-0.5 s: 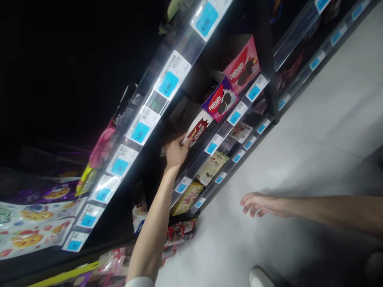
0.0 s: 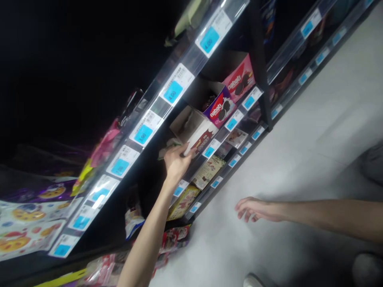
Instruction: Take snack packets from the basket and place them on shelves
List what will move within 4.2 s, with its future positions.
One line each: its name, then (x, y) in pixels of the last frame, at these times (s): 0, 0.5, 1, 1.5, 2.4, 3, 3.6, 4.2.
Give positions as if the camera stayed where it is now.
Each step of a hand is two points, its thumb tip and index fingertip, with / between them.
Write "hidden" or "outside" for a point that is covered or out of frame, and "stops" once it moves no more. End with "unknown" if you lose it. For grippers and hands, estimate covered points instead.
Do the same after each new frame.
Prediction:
white cardboard display box with brown label: (197, 134) (195, 132) (188, 136) (188, 136) (187, 138) (196, 128) (193, 133) (193, 133)
left hand: (194, 149)/(192, 145) (197, 147)/(193, 145) (226, 100)/(218, 89) (241, 75)/(230, 84) (217, 103)/(216, 107) (197, 142)/(197, 139) (174, 151)/(169, 144) (173, 146)/(170, 141)
right hand: (239, 211)/(237, 211) (239, 214)/(238, 213) (243, 197)/(243, 197) (256, 195)/(255, 195) (252, 199)/(250, 199) (252, 204)/(250, 204) (255, 207)/(253, 207) (256, 210)/(255, 210)

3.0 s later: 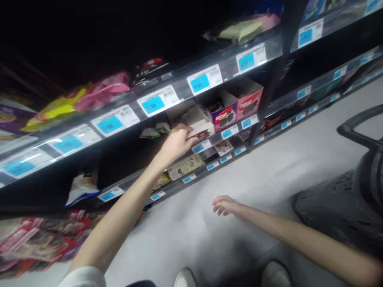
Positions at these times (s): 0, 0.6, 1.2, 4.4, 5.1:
white cardboard display box with brown label: (196, 124) (193, 130) stops
small pink cookie packet: hidden hidden hidden (217, 204) (226, 206)
left hand: (195, 136)/(195, 133) (166, 135)/(163, 125) (167, 130)/(165, 123) (215, 221)/(218, 207) (220, 211)/(221, 201)
right hand: (215, 207)/(214, 206) (217, 210)/(215, 209) (217, 213)/(216, 212) (230, 205)/(220, 205) (231, 212)/(227, 201)

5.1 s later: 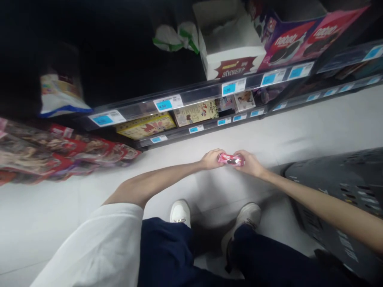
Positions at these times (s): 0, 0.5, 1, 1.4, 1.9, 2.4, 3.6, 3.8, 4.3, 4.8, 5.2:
small pink cookie packet: (230, 160) (226, 159) (230, 162) (226, 164) (235, 170) (236, 172) (233, 174) (233, 164) stops
left hand: (223, 164)/(226, 156) (220, 163)/(223, 156) (222, 166)/(224, 159) (222, 169)/(228, 161) (233, 178)/(231, 170) (234, 180)/(232, 173) (240, 178)/(238, 173) (235, 166)/(232, 161) (229, 156)/(230, 156) stops
right hand: (235, 166)/(233, 157) (238, 166)/(235, 160) (240, 169)/(238, 163) (232, 166)/(231, 168) (237, 156)/(242, 171) (238, 159)/(241, 171) (233, 163)/(232, 163) (238, 156)/(240, 158) (242, 166)/(243, 168) stops

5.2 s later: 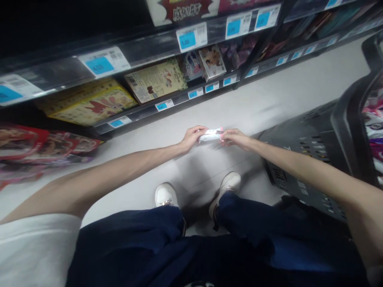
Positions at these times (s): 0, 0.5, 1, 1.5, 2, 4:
left hand: (207, 131)/(208, 131) (207, 132)/(209, 132) (208, 132)/(209, 132) (207, 129)/(208, 130) (212, 142)/(213, 136) (217, 148)/(218, 145)
right hand: (219, 139)/(221, 139) (221, 139)/(221, 139) (220, 139)/(222, 139) (217, 140)/(222, 132) (207, 135)/(217, 122) unknown

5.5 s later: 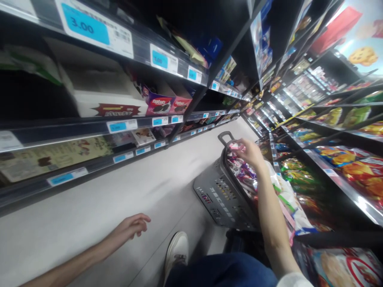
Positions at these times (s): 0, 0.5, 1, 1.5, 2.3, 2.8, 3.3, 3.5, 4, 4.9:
small pink cookie packet: (236, 147) (166, 167) (141, 206) (145, 207) (147, 205) (151, 202) (152, 201) (152, 201) (152, 201) (147, 206)
left hand: (145, 227)/(149, 223) (150, 216)/(150, 205) (138, 201)/(139, 204) (133, 201)/(138, 207) (135, 201)/(140, 205) (143, 210)/(144, 196) (141, 214)/(143, 197) (141, 213)/(144, 197) (141, 214)/(144, 197) (146, 216)/(147, 203)
right hand: (234, 150)/(234, 144) (160, 173)/(165, 165) (142, 195)/(147, 198) (147, 195)/(147, 202) (153, 195)/(149, 201) (159, 191)/(155, 201) (160, 187)/(159, 199) (159, 186)/(159, 198) (159, 186)/(159, 198) (153, 190)/(152, 204)

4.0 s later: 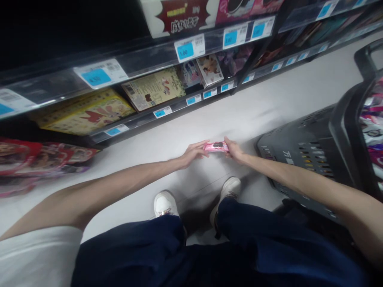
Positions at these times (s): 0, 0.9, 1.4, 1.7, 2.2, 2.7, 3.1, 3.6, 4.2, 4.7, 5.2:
small pink cookie packet: (217, 147) (212, 149) (212, 149) (213, 146) (207, 148) (205, 148) (205, 148) (205, 146) stops
left hand: (207, 154)/(210, 141) (212, 157)/(212, 147) (216, 158)/(216, 147) (214, 153)/(217, 141) (209, 142)/(210, 154) (209, 142)/(211, 155) (209, 141)/(211, 153) (209, 140)/(210, 152) (209, 138)/(208, 153) stops
right hand: (223, 134)/(222, 146) (218, 137)/(216, 148) (216, 146)/(215, 144) (219, 148)/(218, 141) (212, 152)/(211, 156) (212, 151)/(212, 157) (213, 149)/(213, 155) (217, 140)/(213, 149) (216, 138)/(222, 151) stops

